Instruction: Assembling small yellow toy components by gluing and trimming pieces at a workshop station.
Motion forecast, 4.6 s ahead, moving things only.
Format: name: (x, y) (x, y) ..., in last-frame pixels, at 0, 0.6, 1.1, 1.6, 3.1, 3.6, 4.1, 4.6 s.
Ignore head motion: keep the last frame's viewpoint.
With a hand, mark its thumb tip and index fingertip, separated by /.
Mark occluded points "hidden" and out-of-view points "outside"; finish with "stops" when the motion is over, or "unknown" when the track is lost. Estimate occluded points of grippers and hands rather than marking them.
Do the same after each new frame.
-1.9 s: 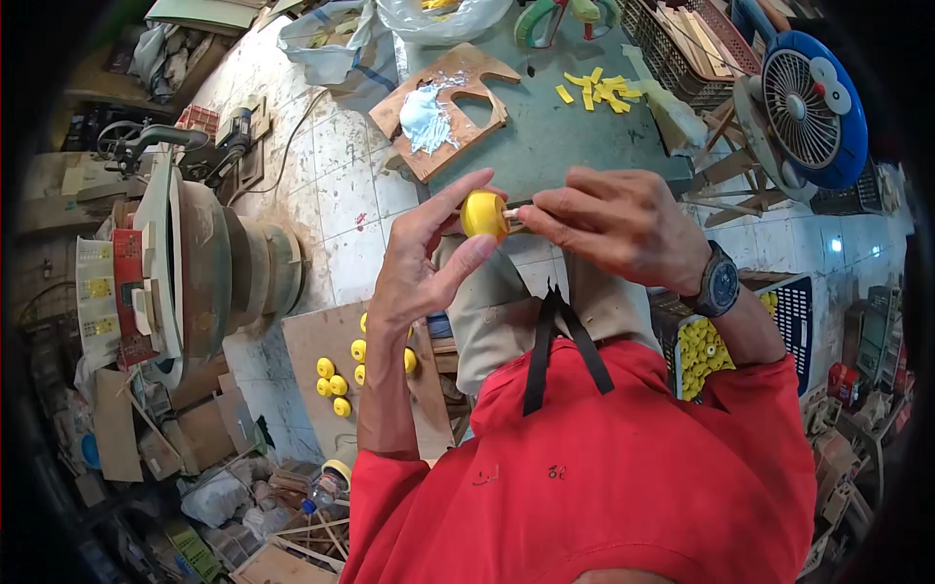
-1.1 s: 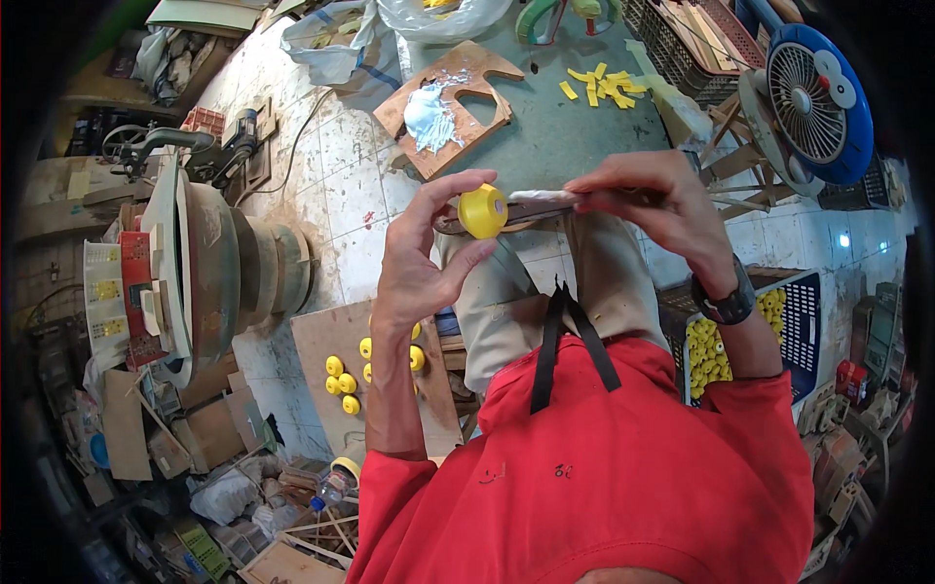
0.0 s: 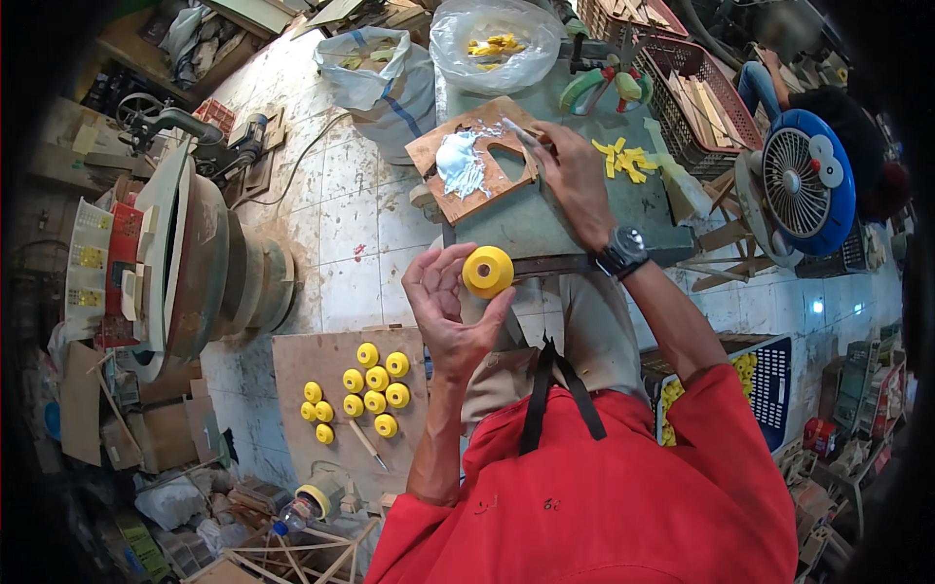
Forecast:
round yellow toy piece: (488, 272) (483, 272) (525, 281) (532, 276) (531, 257) (522, 272) (536, 272) (618, 213)
left hand: (508, 295)/(439, 248) (485, 283)/(447, 246) (496, 286)/(516, 246) (502, 281)/(523, 241) (508, 263)/(507, 228) (539, 291)/(476, 219) (549, 299)/(501, 212) (618, 235)/(616, 179)
right hand: (540, 148)/(537, 128) (582, 219)/(573, 196) (554, 318)/(546, 264) (554, 309)/(539, 281) (559, 326)/(638, 278) (573, 301)/(687, 271) (588, 312)/(698, 268) (698, 278)/(746, 252)

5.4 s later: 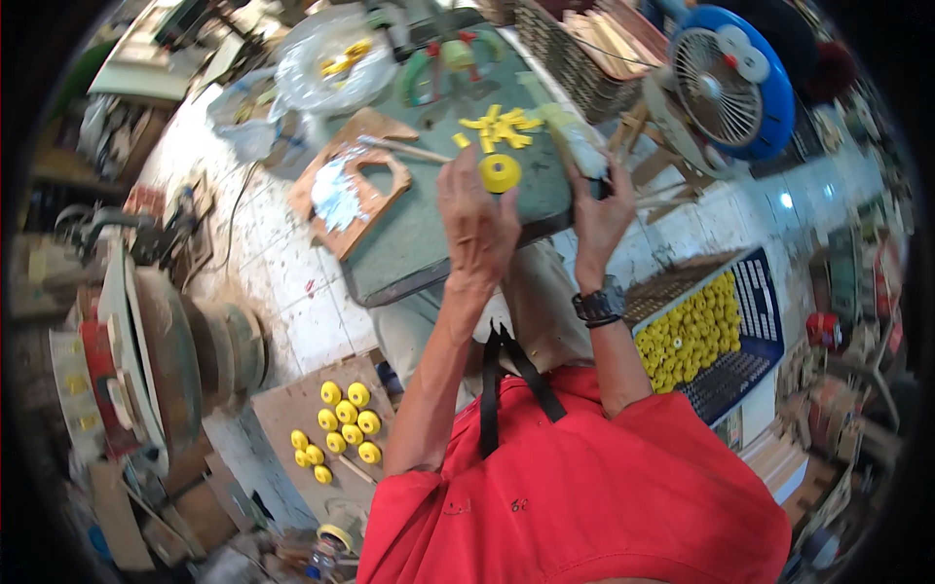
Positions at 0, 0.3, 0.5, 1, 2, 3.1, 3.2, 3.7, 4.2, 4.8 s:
left hand: (512, 192)/(472, 144) (514, 196)/(468, 148) (514, 222)/(464, 182) (436, 325)/(429, 287) (449, 305)/(459, 301) (486, 286)/(482, 297) (484, 287)/(484, 296) (465, 293)/(475, 288) (468, 296)/(485, 303) (474, 289)/(490, 299)
right hand: (572, 171)/(597, 153) (585, 178)/(602, 163) (591, 178)/(607, 165) (486, 343)/(470, 316) (485, 334)/(472, 350) (481, 302)/(460, 307) (481, 303)/(466, 308) (486, 320)/(474, 325) (479, 319)/(469, 318) (483, 331)/(476, 343)

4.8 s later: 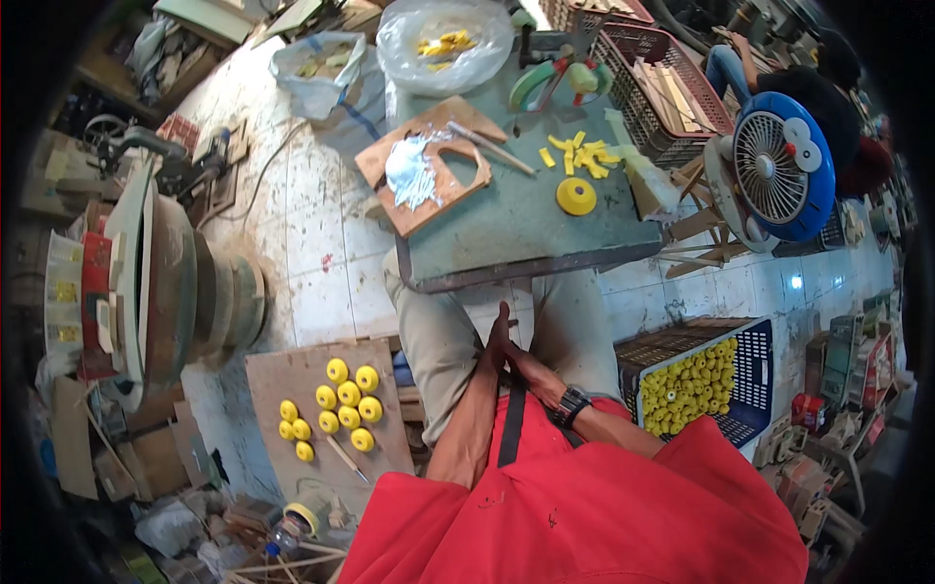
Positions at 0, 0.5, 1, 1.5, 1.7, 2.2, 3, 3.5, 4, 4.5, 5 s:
left hand: (500, 301)/(509, 315) (475, 303)/(485, 308) (518, 315)/(518, 304) (517, 308)/(514, 304) (512, 306)/(514, 307) (516, 307)/(514, 306) (506, 299)/(513, 311) (524, 316)/(522, 303) (500, 301)/(515, 306) (503, 305)/(511, 310) (509, 310)/(528, 320)
right hand: (505, 343)/(493, 354) (508, 334)/(491, 331) (565, 303)/(520, 305) (545, 306)/(507, 310) (529, 320)/(508, 318) (537, 317)/(508, 315) (531, 326)/(507, 315) (566, 308)/(516, 310) (565, 310)/(513, 311) (564, 312)/(513, 313) (567, 310)/(520, 306)

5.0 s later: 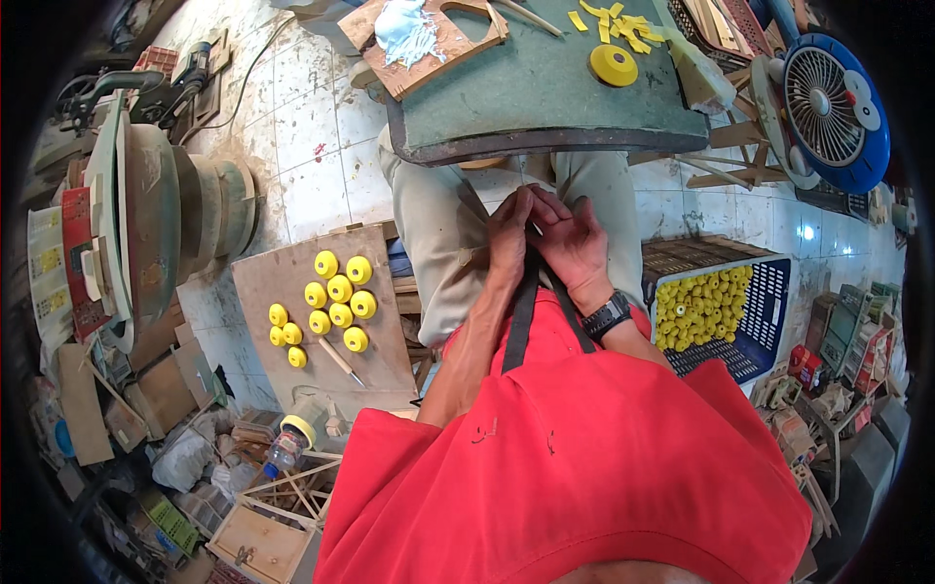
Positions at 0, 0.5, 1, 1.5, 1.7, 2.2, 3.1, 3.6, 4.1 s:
left hand: (523, 191)/(543, 204) (508, 182)/(505, 198) (522, 203)/(533, 213) (521, 202)/(529, 195) (513, 198)/(521, 192) (519, 196)/(527, 189) (531, 188)/(535, 179) (509, 185)/(538, 191) (524, 177)/(530, 200)
right hand: (589, 198)/(535, 189) (537, 220)/(513, 223) (524, 248)/(520, 233) (524, 236)/(519, 217) (526, 226)/(514, 203) (528, 218)/(514, 202) (539, 215)/(523, 193) (565, 205)/(535, 188) (538, 219)/(527, 182)

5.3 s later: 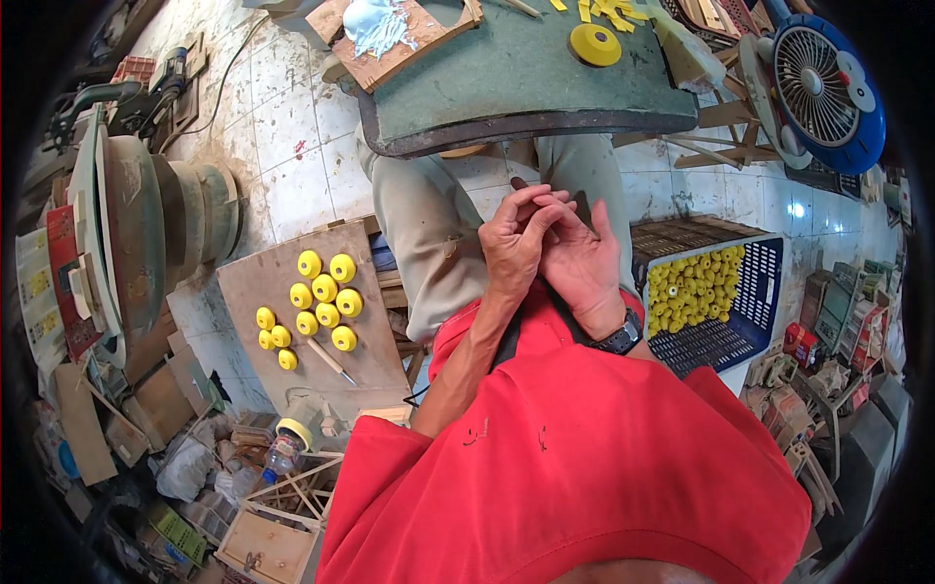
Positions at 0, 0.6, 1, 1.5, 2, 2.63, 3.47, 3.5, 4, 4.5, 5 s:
left hand: (548, 202)/(547, 189) (545, 194)/(562, 187) (553, 203)/(549, 187) (537, 192)/(548, 196) (531, 195)/(545, 197) (529, 200)/(537, 206) (532, 202)/(545, 213) (530, 201)/(544, 213) (546, 210)/(540, 198) (524, 205)/(537, 212) (529, 199)/(529, 189)
right hand: (604, 201)/(545, 196) (612, 208)/(557, 195) (617, 206)/(559, 190) (613, 205)/(556, 198) (617, 204)/(558, 196) (610, 194)/(536, 201) (597, 204)/(533, 195) (603, 204)/(536, 193) (606, 202)/(540, 186) (546, 228)/(534, 183) (549, 233)/(534, 192)

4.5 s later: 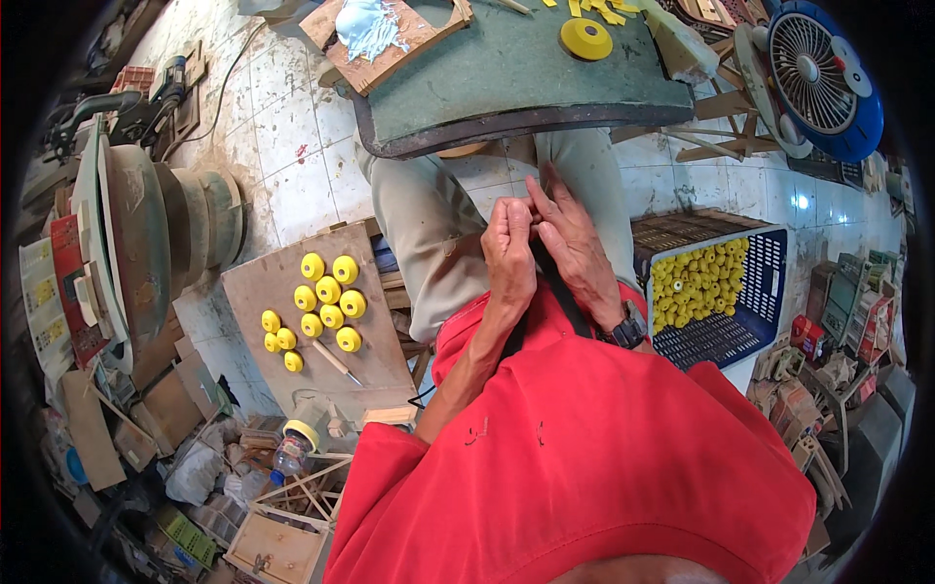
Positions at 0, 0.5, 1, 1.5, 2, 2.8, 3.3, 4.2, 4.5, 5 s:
left hand: (521, 201)/(535, 208) (526, 195)/(526, 185) (513, 197)/(505, 200) (506, 233)/(507, 235) (498, 223)/(501, 240) (481, 205)/(484, 200) (477, 222)/(482, 211) (498, 228)/(495, 213) (501, 233)/(502, 222) (503, 218)/(494, 220)
right hand: (544, 223)/(531, 179) (548, 229)/(531, 188) (554, 233)/(520, 194) (558, 249)/(513, 232) (553, 244)/(502, 233) (496, 228)/(496, 232) (479, 207)/(474, 199) (497, 209)/(520, 176) (496, 223)/(513, 193) (502, 223)/(515, 190)

